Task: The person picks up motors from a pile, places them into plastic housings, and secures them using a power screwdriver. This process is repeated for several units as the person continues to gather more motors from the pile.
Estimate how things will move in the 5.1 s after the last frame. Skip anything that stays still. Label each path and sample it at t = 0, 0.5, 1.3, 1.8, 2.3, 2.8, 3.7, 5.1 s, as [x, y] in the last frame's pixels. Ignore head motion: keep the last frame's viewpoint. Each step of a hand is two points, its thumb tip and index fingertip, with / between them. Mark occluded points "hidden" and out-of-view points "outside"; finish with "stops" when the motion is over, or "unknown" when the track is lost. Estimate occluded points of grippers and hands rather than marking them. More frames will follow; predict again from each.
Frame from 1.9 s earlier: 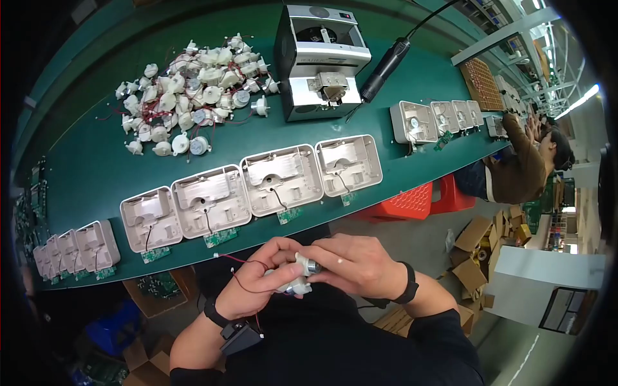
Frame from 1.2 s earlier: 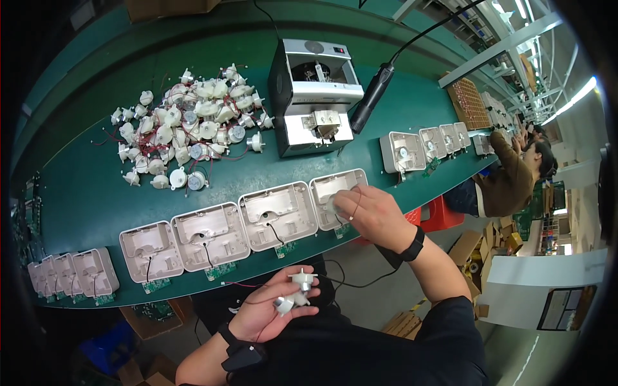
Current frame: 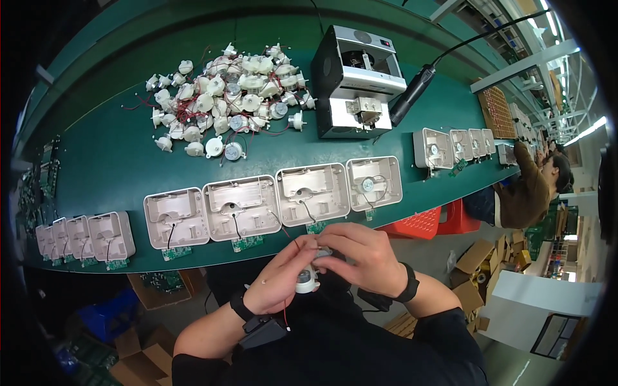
small white motor with wires: [321, 256] [311, 213] [304, 197] [304, 197] [304, 197] [304, 197] [304, 197] [312, 199]
small white motor with wires: [301, 280] [287, 279] [278, 272] [253, 271] [224, 260] [231, 210] [222, 218] [234, 210]
small white motor with wires: [305, 280] [274, 290] [254, 286] [248, 286] [228, 297] [218, 293] [217, 291] [179, 220]
left hand: [312, 250]/[325, 243] [288, 265]/[298, 254] [279, 281]/[277, 253] [278, 282]/[260, 251] [228, 271]/[241, 259] [203, 288]/[220, 271] [203, 294]/[215, 264] [180, 229]/[172, 213]
right hand: [324, 259]/[322, 239] [319, 224]/[314, 203] [305, 226]/[304, 210] [263, 281]/[256, 264] [247, 266]/[231, 256] [249, 224]/[237, 217] [224, 291]/[217, 272] [372, 182]/[377, 163]

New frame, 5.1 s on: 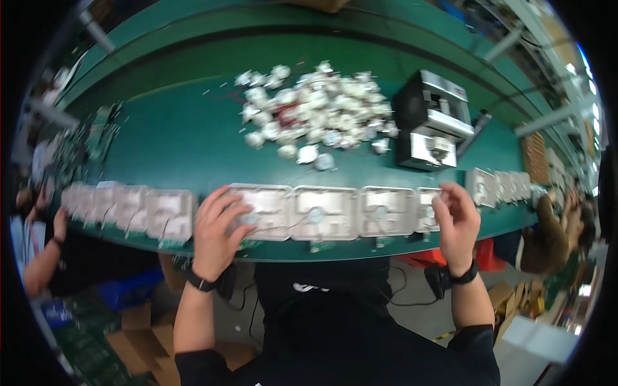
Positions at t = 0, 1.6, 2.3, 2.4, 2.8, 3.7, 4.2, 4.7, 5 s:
black power screwdriver: [474, 131] [508, 173] [477, 210] [476, 211] [485, 182] [498, 169] [481, 182] [509, 153] [497, 160]
white plastic housing: [433, 209] [468, 191] stops
white plastic housing: [387, 211] [415, 202] [415, 202] [415, 202] [415, 202] [415, 202] [415, 202] [415, 202] [425, 192]
white plastic housing: [324, 213] [365, 205] [365, 205] [365, 205] [365, 205] [365, 205] [365, 205] [365, 205] [362, 199]
white plastic housing: [259, 211] [246, 220] [237, 219] [238, 219] [254, 210] [259, 209] [260, 210] [266, 209] [275, 206]
small white motor with wires: [430, 212] [425, 208] [425, 208] [425, 208] [425, 208] [425, 208] [425, 208] [425, 208] [448, 192]
small white motor with wires: [380, 213] [406, 205] [406, 205] [406, 205] [406, 205] [406, 205] [406, 205] [406, 205] [416, 194]
small white motor with wires: [315, 215] [358, 208] [358, 208] [358, 208] [358, 208] [358, 208] [358, 208] [358, 208] [354, 202]
small white motor with wires: [249, 218] [233, 223] [223, 221] [223, 221] [239, 213] [245, 213] [245, 213] [252, 213] [260, 210]
left hand: [248, 227]/[244, 211] [232, 226]/[214, 198] [225, 221]/[209, 196] [225, 220]/[209, 195] [239, 213]/[220, 189] [248, 213]/[231, 193] [246, 212]/[231, 193] [255, 212]/[237, 191] [263, 209]/[243, 187]
right hand: [430, 204]/[435, 188] [496, 152]/[496, 152] [467, 194]/[478, 189] [466, 194]/[477, 189] [475, 171]/[484, 166] [488, 150]/[492, 144] [469, 168]/[478, 164] [496, 135]/[501, 130] [481, 145]/[489, 138]

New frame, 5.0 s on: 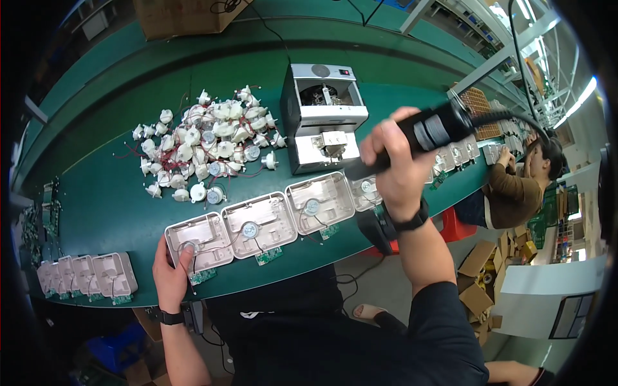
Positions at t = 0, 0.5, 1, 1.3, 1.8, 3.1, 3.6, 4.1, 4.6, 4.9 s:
black power screwdriver: [413, 139] [378, 186] [421, 159] [410, 130] [381, 200] [338, 218] [376, 193] [384, 168] [299, 233] [293, 227]
white plastic housing: [367, 190] [367, 191] [366, 192] [371, 189] hidden [366, 184] [360, 189] [353, 195] [346, 201] [357, 193]
white plastic housing: [320, 202] [318, 204] [318, 204] [328, 206] [321, 205] [299, 198] [313, 214] [313, 214] [318, 197] [325, 206]
white plastic housing: [259, 224] [260, 224] [260, 224] [270, 224] [267, 225] [267, 228] [270, 228] [270, 228] [251, 233] [245, 228]
white plastic housing: [199, 242] [199, 244] [200, 243] [210, 240] [211, 241] [222, 241] stops
small white motor with wires: [250, 230] [250, 229] [250, 229] [261, 229] [258, 230] [260, 231] [260, 233] [260, 233] [266, 235] [273, 232]
small white motor with wires: [188, 249] [188, 249] [190, 248] [200, 245] [201, 246] [213, 245] stops
left hand: [188, 248]/[170, 230] [189, 248]/[171, 229] [191, 248]/[174, 230] [200, 246]/[180, 229] [201, 246]/[182, 226] [213, 247]/[190, 226] stops
right hand: [381, 128]/[391, 117] [347, 182]/[361, 166] [383, 141]/[396, 128] [385, 120]/[393, 111] [348, 195]/[362, 179] [291, 221]/[309, 196] [349, 181]/[365, 159] [352, 156]/[365, 145] [254, 237]/[267, 212] [252, 237]/[258, 208]

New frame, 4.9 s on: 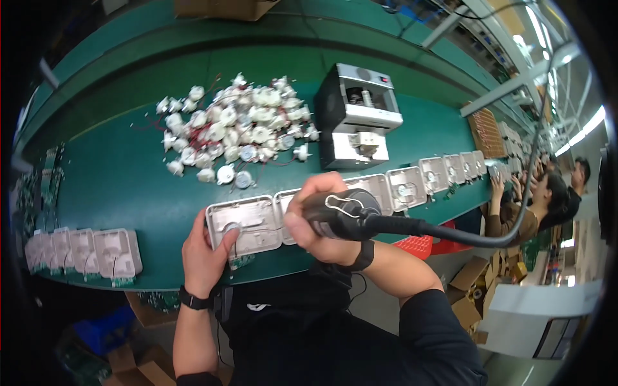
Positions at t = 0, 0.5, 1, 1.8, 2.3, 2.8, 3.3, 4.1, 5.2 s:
black power screwdriver: [336, 212] [447, 129] [334, 227] [402, 206] [434, 139] [230, 240] [201, 238] [408, 95] [404, 108]
white plastic housing: [407, 188] [407, 188] [416, 183] [406, 190] [406, 190] [406, 190] [406, 190] [406, 190] [426, 185]
white plastic housing: [370, 192] [370, 192] [386, 185] [380, 193] [378, 196] [373, 200] [369, 202] [369, 202] [384, 193]
white plastic housing: [288, 210] [288, 210] [311, 196] [327, 210] [335, 206] hidden hidden [322, 203] [340, 206]
white plastic housing: [243, 227] [249, 226] [269, 220] [274, 222] [271, 219] [240, 226] [236, 227] [271, 217] [308, 223]
small white motor with wires: [300, 219] [304, 216] hidden hidden [324, 211] hidden hidden [314, 208] [315, 209]
small white motor with wires: [232, 230] [237, 230] [264, 222] [262, 225] [260, 224] hidden hidden [253, 221] [265, 225]
left hand: [235, 233]/[209, 208] [240, 233]/[212, 209] [267, 227]/[238, 201] [264, 228]/[239, 201] [268, 231]/[237, 196] [272, 230]/[244, 195] [275, 230]/[247, 194] [251, 232]/[227, 201] [237, 242]/[231, 225]
right hand: [292, 220]/[305, 191] [419, 115]/[425, 112] [312, 225]/[328, 195] [339, 200]/[359, 174] [408, 129]/[414, 125] [238, 228]/[250, 200] [240, 216]/[247, 193] [392, 71]/[388, 88] [424, 191]/[434, 187]

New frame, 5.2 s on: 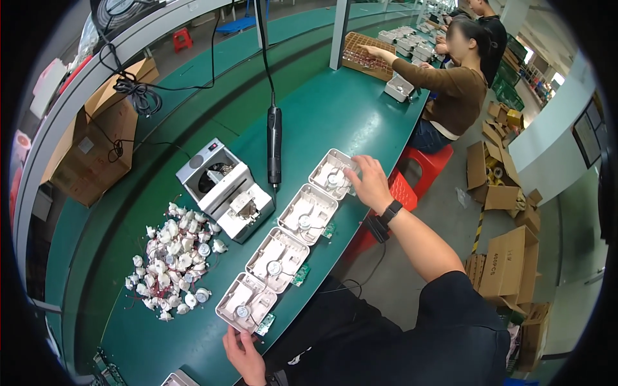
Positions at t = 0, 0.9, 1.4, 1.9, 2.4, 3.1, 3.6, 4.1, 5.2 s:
white plastic housing: [334, 174] [361, 97] stops
white plastic housing: [308, 213] [355, 120] [354, 111] stops
white plastic housing: [277, 259] [340, 148] [334, 129] stops
white plastic housing: [246, 302] [320, 183] [307, 152] stops
white plastic housing: [178, 380] [178, 380] [178, 380] [178, 380] [226, 370] [280, 274] [283, 255] stops
white plastic housing: outside outside outside outside [198, 385] [252, 311] [257, 295] stops
white plastic housing: outside outside outside outside outside [217, 343] [223, 330] stops
white plastic housing: outside outside outside outside outside [189, 373] [192, 364] stops
small white motor with wires: [334, 179] [363, 101] hidden hidden hidden hidden hidden hidden hidden
small white motor with wires: [305, 222] [342, 160] hidden hidden hidden hidden hidden hidden hidden
small white motor with wires: [242, 312] [320, 201] hidden hidden hidden hidden hidden hidden hidden
left hand: [242, 331]/[232, 322] [338, 230]/[310, 217] [325, 180]/[303, 173] [195, 369]/[183, 362] outside [217, 360]/[212, 361] [220, 352]/[211, 351] [198, 312]/[185, 293] [144, 316]/[149, 304]
right hand: [348, 171]/[355, 158] [378, 98]/[386, 96] [358, 161]/[361, 150] [298, 266]/[291, 252] [250, 358]/[232, 337] [309, 239]/[302, 229] [310, 224]/[303, 214] [200, 291]/[195, 288] [193, 236]/[189, 230]

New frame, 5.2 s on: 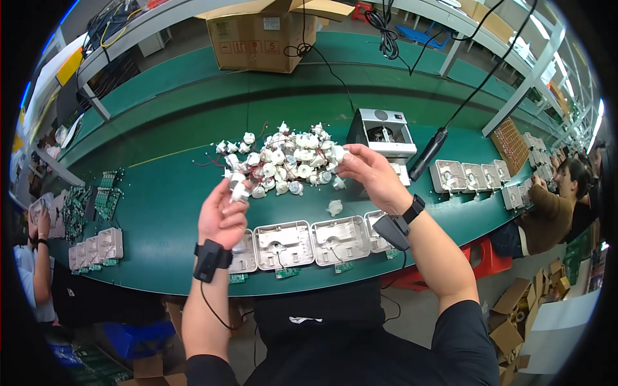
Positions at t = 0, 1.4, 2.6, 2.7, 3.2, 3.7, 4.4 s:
handful of white motors: [238, 186] [335, 274] [366, 291] [371, 288] [380, 270] [380, 267] [311, 295]
small white motor with wires: [338, 153] [362, 264] [399, 230] [403, 232] [391, 235] [383, 232] hidden
left hand: [226, 178]/[241, 174] [347, 269]/[356, 263] [373, 296]/[378, 265] [376, 293]/[380, 260] [384, 273]/[381, 244] [385, 272]/[381, 247] [315, 282]/[328, 276]
right hand: [346, 157]/[339, 151] [373, 268]/[366, 250] [405, 236]/[405, 223] [410, 238]/[410, 225] [398, 242]/[397, 229] [386, 242]/[387, 235] [350, 216]/[349, 206]

